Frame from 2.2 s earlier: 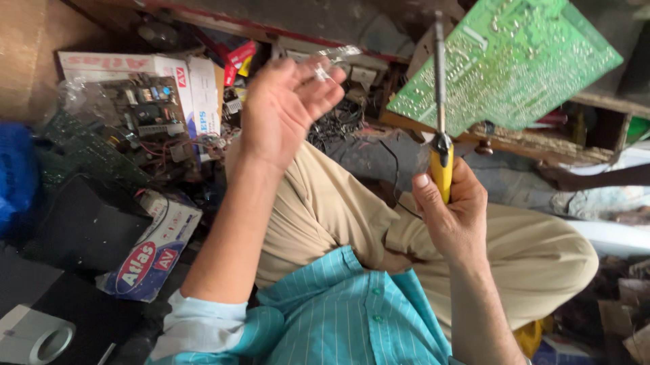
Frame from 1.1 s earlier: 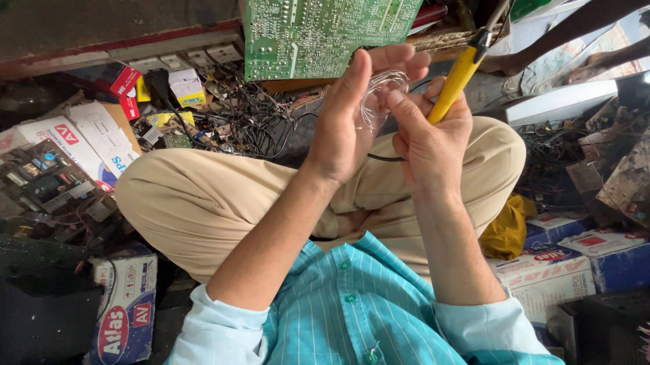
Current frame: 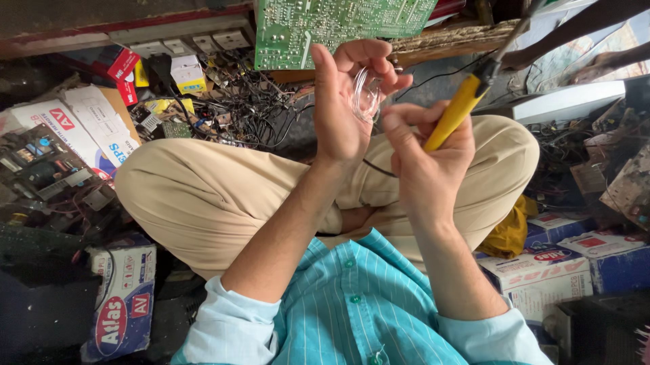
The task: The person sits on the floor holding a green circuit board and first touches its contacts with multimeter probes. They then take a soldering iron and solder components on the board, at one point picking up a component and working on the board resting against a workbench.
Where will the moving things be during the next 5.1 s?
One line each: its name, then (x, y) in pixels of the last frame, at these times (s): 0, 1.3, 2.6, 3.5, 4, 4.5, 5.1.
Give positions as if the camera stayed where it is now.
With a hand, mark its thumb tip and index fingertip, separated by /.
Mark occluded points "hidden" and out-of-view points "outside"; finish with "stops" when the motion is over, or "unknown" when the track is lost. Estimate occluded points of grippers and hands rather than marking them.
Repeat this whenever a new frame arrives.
yellow-handled soldering iron: (477, 83) (510, 65) (439, 41) (390, 59) (384, 59) (382, 59) (389, 61)
coil of silver solder wire: (367, 95) (372, 117) (306, 37) (302, 1) stops
left hand: (310, 50)/(385, 50) (404, 120)/(406, 107) (324, 24)/(316, 19) outside/(296, 0) (303, 1)/(295, 2) outside/(292, 2) (303, 3)/(296, 6)
right hand: (394, 116)/(427, 115) (421, 105)/(457, 101) (416, 67)/(420, 62) (395, 86)/(407, 63) (391, 83)/(402, 60) (389, 83)/(400, 60) (397, 87)/(407, 64)

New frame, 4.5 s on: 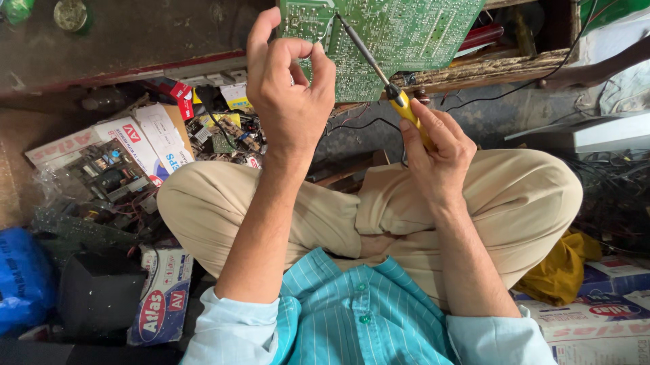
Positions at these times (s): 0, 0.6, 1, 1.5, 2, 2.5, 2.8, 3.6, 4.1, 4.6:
coil of silver solder wire: (312, 49) (314, 53) (314, 50) (315, 50) (306, 50) (306, 50) (306, 50) (307, 50) (298, 51) (298, 50)

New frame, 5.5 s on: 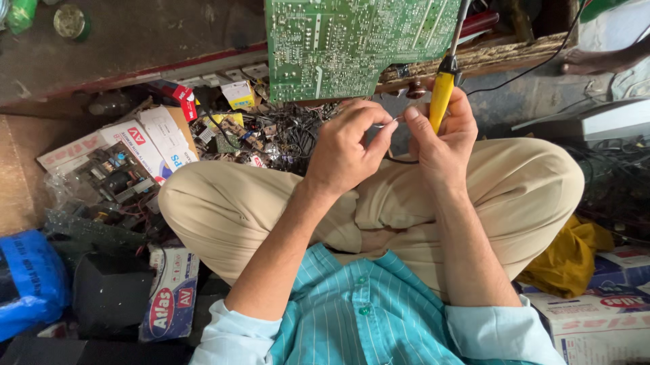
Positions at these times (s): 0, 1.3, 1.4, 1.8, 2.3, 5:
yellow-handled soldering iron: (446, 75) (406, 79) (403, 77) (401, 76) (402, 79) (401, 158)
coil of silver solder wire: (382, 125) (301, 31) (301, 30) (301, 32) outside (357, 231)
left hand: (391, 125)/(383, 119) outside/(310, 4) outside/(310, 4) (323, 2)/(308, 6) (319, 0)/(303, 7) (374, 239)/(369, 234)
right hand: (410, 110)/(429, 84) (414, 102)/(424, 82) (413, 101)/(425, 82) (410, 99)/(420, 79) (410, 101)/(418, 80) outside

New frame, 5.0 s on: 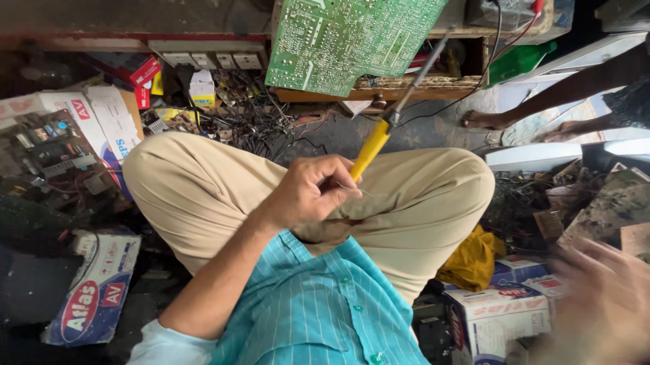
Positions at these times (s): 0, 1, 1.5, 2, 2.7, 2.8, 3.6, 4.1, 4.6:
yellow-handled soldering iron: (384, 128) (427, 127) (418, 120) (424, 103) (447, 31) (448, 28) (401, 60) (409, 68) (395, 74)
coil of silver solder wire: (343, 187) hidden hidden hidden (354, 95) (355, 95) outside outside outside
left hand: (356, 194)/(353, 189) (102, 30)/(97, 36) unknown
right hand: (605, 251)/(611, 238) (405, 151)/(394, 148) (392, 150)/(383, 143) (406, 136)/(400, 119) (396, 81)/(415, 62) (397, 80)/(416, 59) (402, 81)/(416, 68) (412, 88)/(422, 76) (399, 94)/(407, 81)

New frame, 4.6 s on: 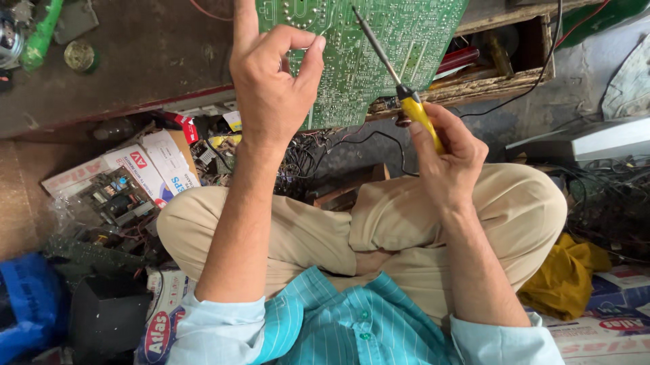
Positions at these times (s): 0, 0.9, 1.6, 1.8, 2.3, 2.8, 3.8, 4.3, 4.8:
yellow-handled soldering iron: (409, 100) (396, 96) (402, 97) (398, 95) (407, 97) (394, 107) (397, 108) (392, 108) (416, 105)
coil of silver solder wire: (317, 38) (312, 33) (310, 40) (310, 41) (310, 44) (313, 51) (255, 47) (250, 50) (325, 42)
left hand: (319, 38)/(304, 47) (310, 36)/(297, 45) (309, 44)/(292, 54) (312, 41)/(294, 50) (309, 49)/(292, 58) (309, 59)/(295, 65) (275, 36)/(262, 42) (269, 39)/(256, 44) (321, 51)/(312, 54)
right hand: (417, 124)/(426, 107) (404, 119)/(414, 98) (410, 120)/(420, 101) (406, 118)/(416, 99) (412, 122)/(420, 104) (406, 130)/(413, 112) (406, 131)/(412, 114) (402, 129)/(409, 112) (422, 128)/(430, 111)

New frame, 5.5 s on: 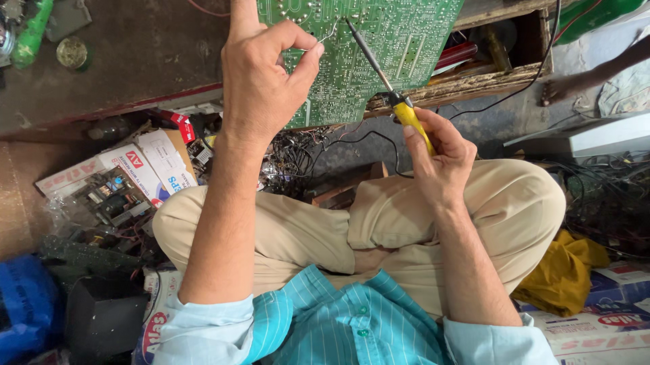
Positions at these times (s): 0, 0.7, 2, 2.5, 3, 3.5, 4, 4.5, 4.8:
yellow-handled soldering iron: (401, 107) (400, 94) (394, 95) (410, 94) (399, 97) (399, 97) (412, 89) (425, 92) (417, 102)
coil of silver solder wire: (321, 40) (319, 25) (325, 19) (314, 27) (318, 27) (318, 27) (320, 29) (322, 31) (323, 39)
left hand: (317, 48)/(304, 51) (323, 27)/(310, 27) (325, 23)/(312, 25) (315, 29)/(303, 32) (317, 29)/(303, 32) (317, 29)/(305, 34) (318, 33)/(304, 38) (319, 35)/(306, 37) (321, 43)/(307, 42)
right hand: (411, 129)/(416, 112) (408, 116)/(413, 99) (400, 116)/(405, 100) (412, 118)/(419, 103) (407, 119)/(414, 103) (405, 117)/(413, 103) (415, 114)/(426, 96) (427, 118)/(443, 101) (425, 122)/(434, 108)

